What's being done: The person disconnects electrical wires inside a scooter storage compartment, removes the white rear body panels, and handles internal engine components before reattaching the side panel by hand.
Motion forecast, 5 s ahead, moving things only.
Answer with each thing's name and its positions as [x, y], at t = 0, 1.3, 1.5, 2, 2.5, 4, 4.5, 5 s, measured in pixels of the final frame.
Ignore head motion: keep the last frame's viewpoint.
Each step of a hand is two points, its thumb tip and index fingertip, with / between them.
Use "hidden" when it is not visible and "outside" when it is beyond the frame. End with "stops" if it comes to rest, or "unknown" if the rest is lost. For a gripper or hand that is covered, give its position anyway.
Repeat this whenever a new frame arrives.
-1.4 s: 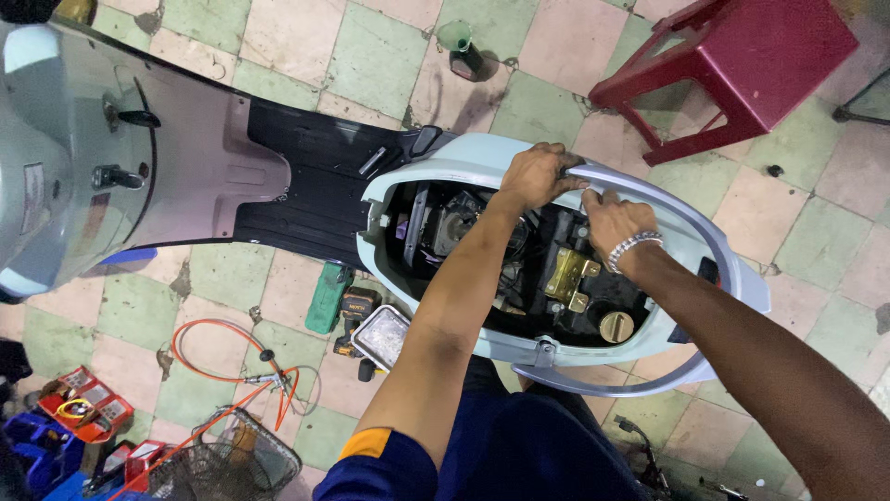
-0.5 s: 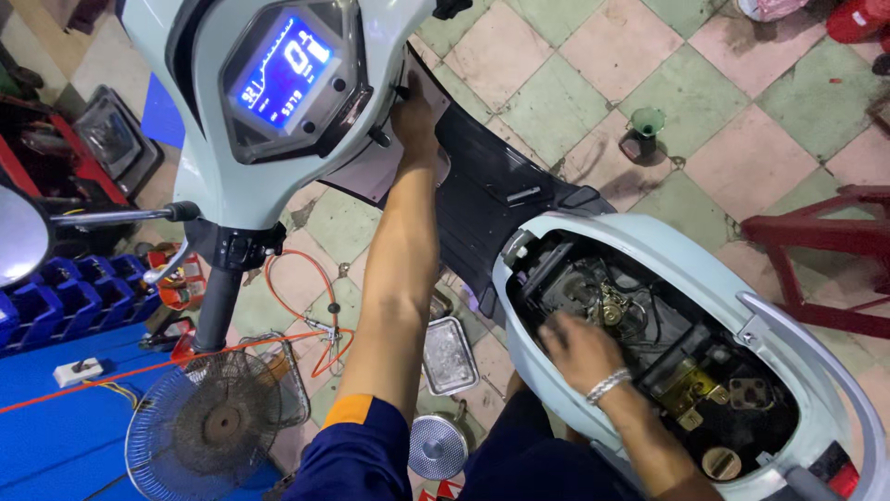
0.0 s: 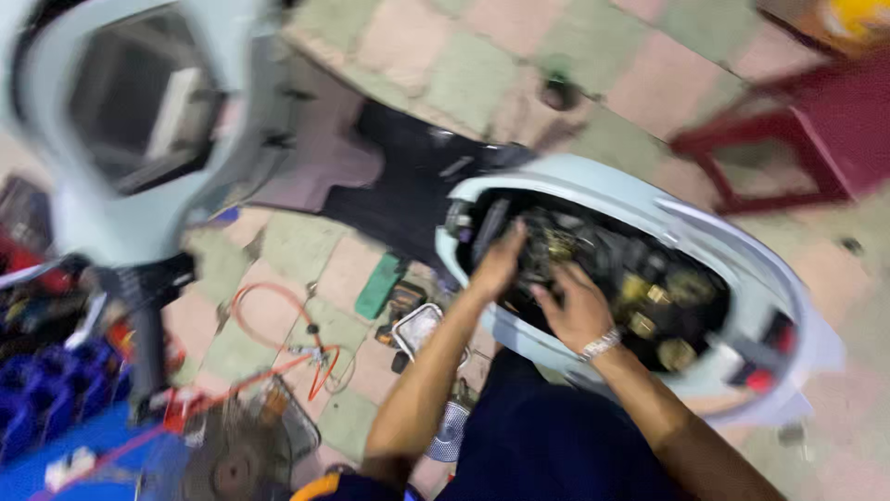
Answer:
lavender-grey curved grab rail: [807, 334] [843, 377] [823, 366] [811, 361] [818, 365] [819, 359] [806, 351] [807, 351]
pale scooter rear body panel: [598, 184] [751, 250] [729, 238] [710, 228] [703, 228] [687, 223] [677, 216] [675, 217]
left hand: [515, 222]/[523, 240] [798, 410]/[751, 393] [794, 410]/[749, 397] [801, 412]/[749, 394] [804, 414]/[755, 400] [808, 416]/[754, 402] [804, 416]/[751, 402] [803, 415]/[749, 394]
right hand: [541, 288]/[550, 269] [743, 362]/[741, 355] [720, 351]/[726, 344] [713, 350]/[719, 350] [718, 351]/[722, 352] [736, 349]/[743, 345] [716, 342]/[714, 344] [715, 343]/[714, 346]

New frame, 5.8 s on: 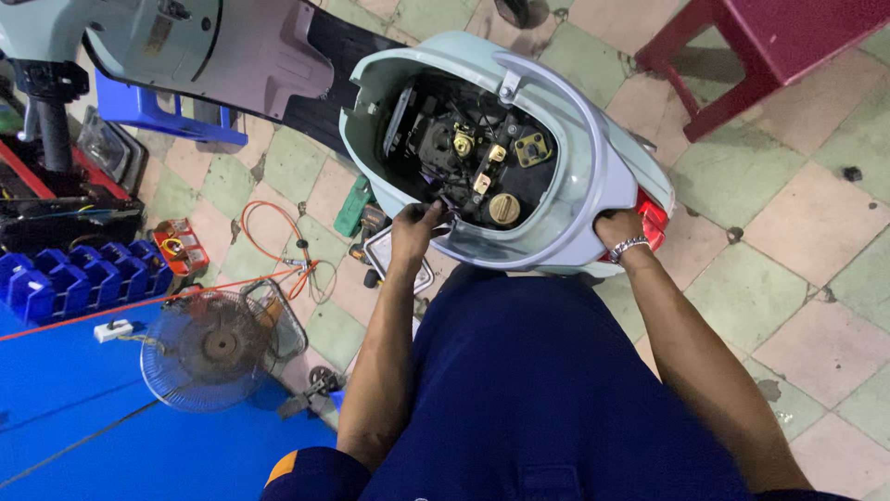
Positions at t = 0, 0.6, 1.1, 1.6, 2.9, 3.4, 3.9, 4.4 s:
lavender-grey curved grab rail: [612, 188] [600, 205] [597, 209] [599, 208] [598, 208] [599, 195] [594, 193] [535, 204]
pale scooter rear body panel: [512, 65] [463, 68] [457, 66] [455, 68] [455, 71] [439, 72] [429, 80] [400, 94]
left hand: [439, 203]/[440, 209] [425, 218]/[427, 211] [437, 223]/[439, 214] [446, 227]/[446, 222] [444, 231]/[453, 220] [449, 232]/[454, 218] [477, 224]/[475, 219] [414, 268]/[409, 255]
right hand: [601, 218]/[604, 219] [441, 268]/[458, 235] [451, 259]/[463, 253] [452, 262]/[466, 253] [451, 262]/[468, 255] [456, 264]/[469, 256] [464, 265]/[481, 257] [431, 271]/[425, 240]

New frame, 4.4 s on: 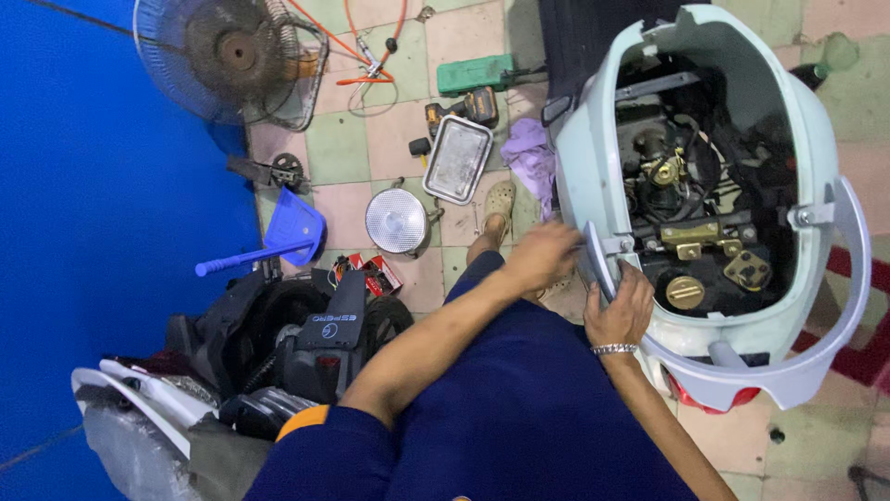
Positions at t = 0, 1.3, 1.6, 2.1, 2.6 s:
rectangular metal tray: [458, 159] [458, 159] [449, 164] [464, 185] [411, 178]
small metal wrench: [476, 218] [476, 218] [485, 218] [441, 208] [386, 189]
left hand: [574, 257]/[580, 241] [465, 225]/[462, 227] [487, 228]/[480, 224] [438, 207]/[450, 206] [392, 187]/[393, 188]
right hand: [594, 282]/[625, 258] [484, 170]/[487, 169] [472, 158]/[480, 153] [485, 192]/[489, 202] [542, 163]/[560, 138]

